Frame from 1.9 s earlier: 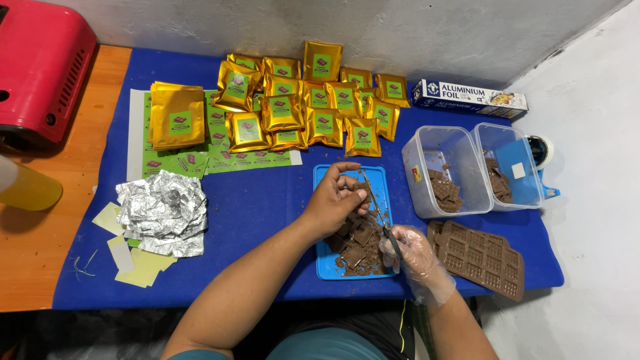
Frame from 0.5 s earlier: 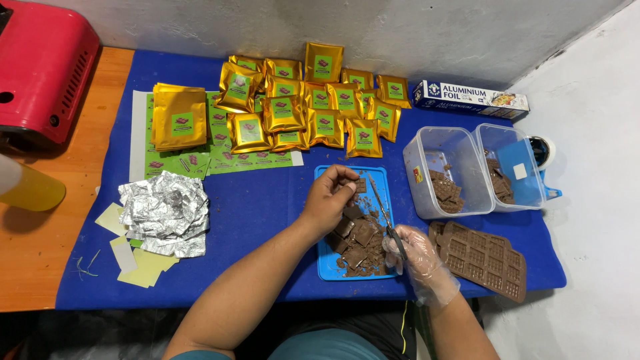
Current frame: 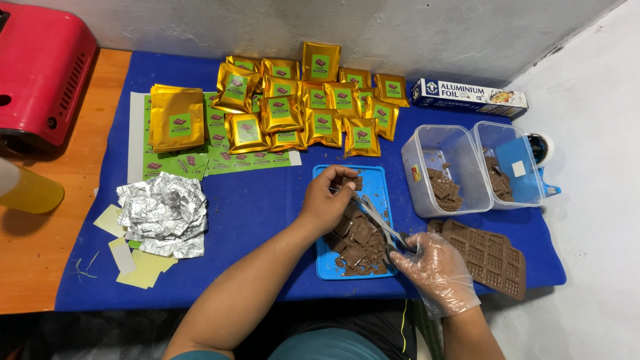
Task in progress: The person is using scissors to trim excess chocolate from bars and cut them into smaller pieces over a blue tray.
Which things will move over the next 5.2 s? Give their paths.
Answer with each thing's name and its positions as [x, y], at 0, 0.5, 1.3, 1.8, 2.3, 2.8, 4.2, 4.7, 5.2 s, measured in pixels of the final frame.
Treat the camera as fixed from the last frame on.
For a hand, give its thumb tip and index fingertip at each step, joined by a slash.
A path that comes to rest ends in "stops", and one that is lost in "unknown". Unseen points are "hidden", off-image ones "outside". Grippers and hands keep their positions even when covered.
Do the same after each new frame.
black-handled scissors: [384, 226] [383, 227] [385, 231] [385, 231] [385, 231] [389, 230] [402, 229] [403, 238] [400, 236]
small chocolate bar: [354, 183] [353, 185] [405, 193] hidden hidden hidden hidden hidden hidden
left hand: [351, 184]/[355, 176] [356, 188]/[357, 177] [370, 209]/[370, 186] [353, 197]/[342, 195] [351, 212]/[346, 203] [351, 214]/[344, 206] [357, 204]/[365, 198] [361, 202]/[374, 197] [363, 198]/[367, 189]
right hand: [393, 256]/[408, 246] [395, 259]/[408, 254] [400, 200]/[402, 194] [431, 212]/[435, 203] [391, 259]/[407, 247] [400, 255]/[413, 252] [428, 257]/[409, 272] [422, 268]/[405, 275] [413, 263]/[399, 271]

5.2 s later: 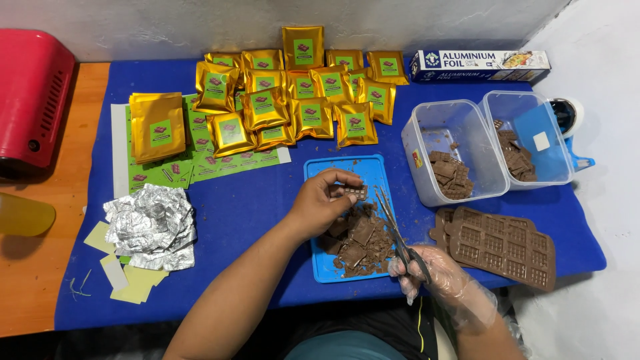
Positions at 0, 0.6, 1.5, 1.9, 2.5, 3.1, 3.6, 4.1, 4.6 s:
black-handled scissors: [397, 236] [387, 233] [385, 232] [389, 225] [386, 226] [388, 226] [397, 232] [392, 233] [389, 232]
left hand: [354, 196]/[358, 186] [361, 200]/[359, 183] [362, 204]/[358, 179] [359, 200]/[352, 175] [362, 204]/[355, 177] [363, 208]/[357, 179] [354, 194]/[352, 179] stops
right hand: [411, 266]/[400, 273] [391, 258]/[390, 266] [384, 256]/[397, 268] [397, 252]/[392, 267] [386, 253]/[399, 268] [388, 256]/[401, 269] [405, 261]/[413, 264] [398, 261]/[410, 267] [393, 259]/[408, 268]

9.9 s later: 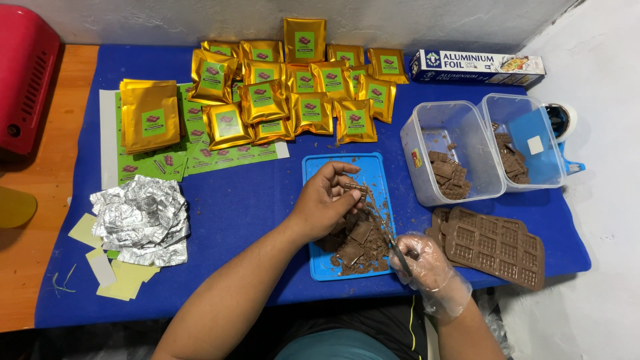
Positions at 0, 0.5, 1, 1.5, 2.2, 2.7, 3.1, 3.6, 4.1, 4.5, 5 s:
black-handled scissors: [388, 233] [391, 230] [389, 232] [388, 233] [385, 242] [384, 238] [389, 225] [385, 226] [386, 226] [398, 222] [396, 233]
left hand: [356, 194]/[356, 171] [356, 192]/[353, 182] [355, 192]/[355, 181] [354, 194]/[360, 188] [357, 202]/[364, 197] [354, 195]/[357, 179] [359, 195]/[356, 183] [360, 195]/[354, 185] [360, 194]/[354, 184] [352, 184]/[355, 173] [357, 192]/[351, 177]
right hand: [387, 259]/[401, 266] [396, 257]/[402, 262] [394, 259]/[407, 263] [392, 264]/[407, 261] [387, 263]/[404, 264] [382, 271]/[395, 271] [387, 249]/[401, 257] [387, 249]/[402, 257] [390, 247]/[405, 258] [412, 251]/[422, 243] [418, 258]/[426, 254]

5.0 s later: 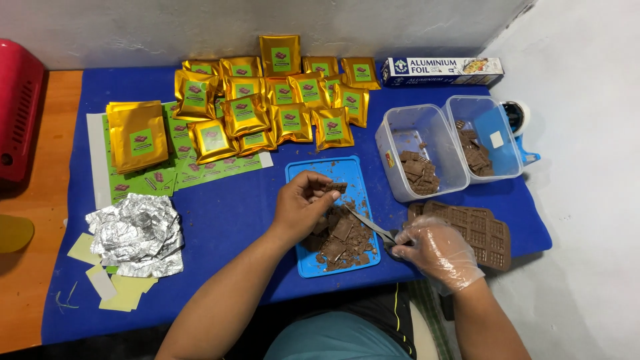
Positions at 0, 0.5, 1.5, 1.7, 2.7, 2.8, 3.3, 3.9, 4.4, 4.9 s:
black-handled scissors: [375, 228] [375, 227] [376, 225] [376, 225] [379, 232] [376, 230] [371, 243] [361, 241] [358, 237] [359, 236]
small chocolate bar: [335, 187] [357, 208] hidden hidden hidden hidden hidden hidden hidden hidden
small chocolate bar: hidden hidden hidden hidden [317, 203] [319, 201] [332, 211] stops
left hand: [335, 194]/[329, 181] [354, 217]/[353, 205] [305, 185]/[312, 188] [323, 197]/[324, 193] [310, 205]/[315, 203] [310, 203]/[316, 202] [331, 215]/[333, 205] [336, 217]/[333, 213] stops
right hand: [395, 249]/[401, 245] [365, 216]/[367, 208] [409, 219]/[417, 208] [401, 248]/[409, 232] [391, 251]/[400, 246] [388, 251]/[400, 247] [372, 281]/[374, 274] [369, 272]/[367, 267] [359, 267]/[371, 268] [360, 264]/[369, 265]

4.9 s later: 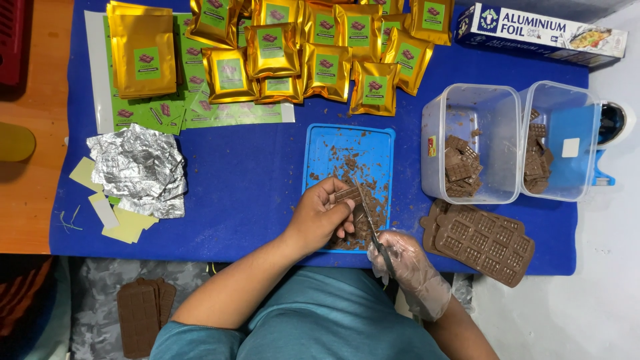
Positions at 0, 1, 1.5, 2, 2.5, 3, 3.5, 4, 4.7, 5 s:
right hand: [365, 258]/[375, 258] [365, 256]/[379, 262] [372, 261]/[380, 257] [371, 260]/[378, 259] [371, 261]/[378, 257] [378, 252]/[380, 257] [373, 265]/[379, 264] [367, 264]/[378, 262] stops

